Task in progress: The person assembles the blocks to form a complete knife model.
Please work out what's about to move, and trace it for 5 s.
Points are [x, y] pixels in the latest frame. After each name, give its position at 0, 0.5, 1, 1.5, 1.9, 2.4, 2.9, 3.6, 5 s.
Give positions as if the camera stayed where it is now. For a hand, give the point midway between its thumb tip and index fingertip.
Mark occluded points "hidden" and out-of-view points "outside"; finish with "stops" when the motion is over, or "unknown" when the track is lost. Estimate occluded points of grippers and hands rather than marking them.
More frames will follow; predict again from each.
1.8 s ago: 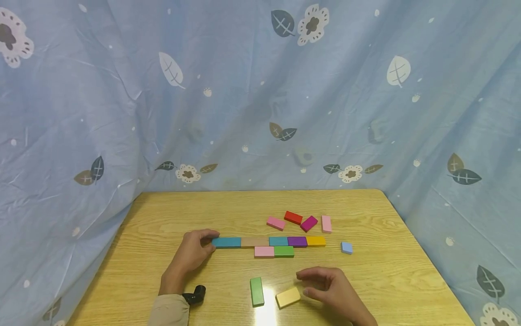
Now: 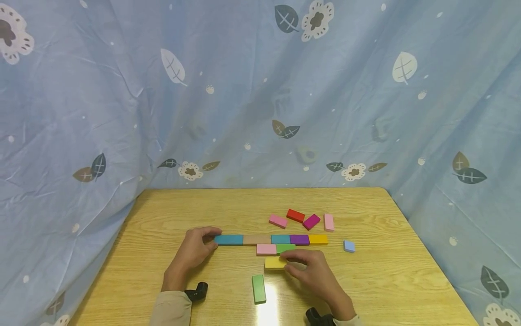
pale yellow block: [276, 264] [269, 263] [267, 263] stops
green block: [259, 289] [259, 289] [259, 289] [259, 289] [259, 289] [259, 289] [260, 292] [264, 298] [290, 284]
right hand: [284, 265] [275, 266] [270, 266] [270, 262] [269, 262] [265, 269] [260, 286] [264, 288] [298, 284]

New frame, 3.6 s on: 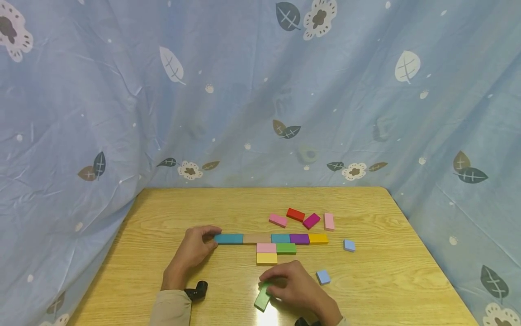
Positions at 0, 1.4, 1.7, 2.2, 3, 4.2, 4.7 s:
green block: [264, 297] [290, 283] [300, 272] [289, 259] stops
right hand: [264, 288] [298, 284] [308, 275] [296, 261] [293, 261] [326, 229] [335, 225]

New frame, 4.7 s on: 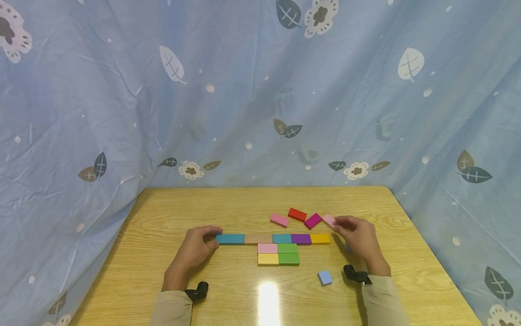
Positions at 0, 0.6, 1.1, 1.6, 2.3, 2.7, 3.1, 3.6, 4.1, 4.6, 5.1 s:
light pink block: [331, 222] [332, 222] [343, 230] [326, 245] [291, 261] [280, 267] [277, 269] [267, 273] stops
right hand: [337, 225] [339, 225] [351, 231] [335, 247] [298, 262] [286, 268] [283, 269] [273, 274] [270, 274] stops

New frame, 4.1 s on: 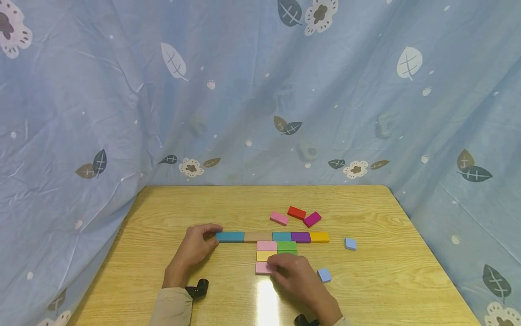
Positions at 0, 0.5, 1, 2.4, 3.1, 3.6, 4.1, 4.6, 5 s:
magenta block: [313, 219] [313, 219] [313, 219] [313, 219] [315, 220] [316, 221] [319, 219] [338, 232] [337, 250]
left hand: [221, 236] [221, 236] [221, 237] [260, 259] [267, 269] stops
right hand: [269, 272] [268, 272] [267, 271] [320, 215] [324, 220] [322, 216] [326, 218] [347, 234] [346, 251]

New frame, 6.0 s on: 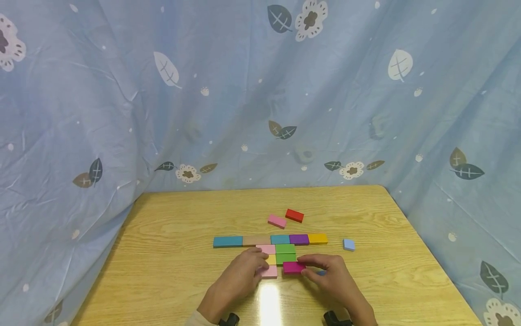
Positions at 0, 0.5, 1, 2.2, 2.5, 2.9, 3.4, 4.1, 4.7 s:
right hand: [301, 268] [295, 271] [295, 272] [293, 272] [294, 271] [309, 247] [311, 236] [311, 222] [309, 210]

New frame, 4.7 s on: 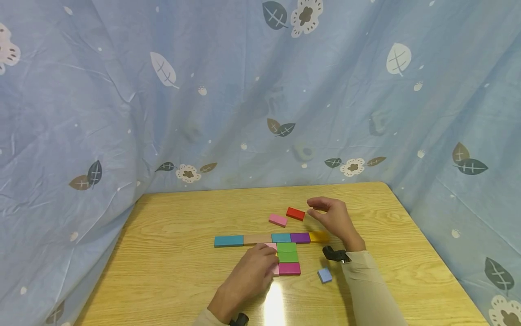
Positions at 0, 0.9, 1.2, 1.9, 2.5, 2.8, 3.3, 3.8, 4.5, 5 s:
red block: [296, 214] [296, 213] [297, 213] [317, 221] [320, 237] [313, 244] [309, 247] stops
right hand: [309, 208] [303, 215] [304, 213] [327, 223] [329, 238] [322, 244] [318, 246] [315, 246] stops

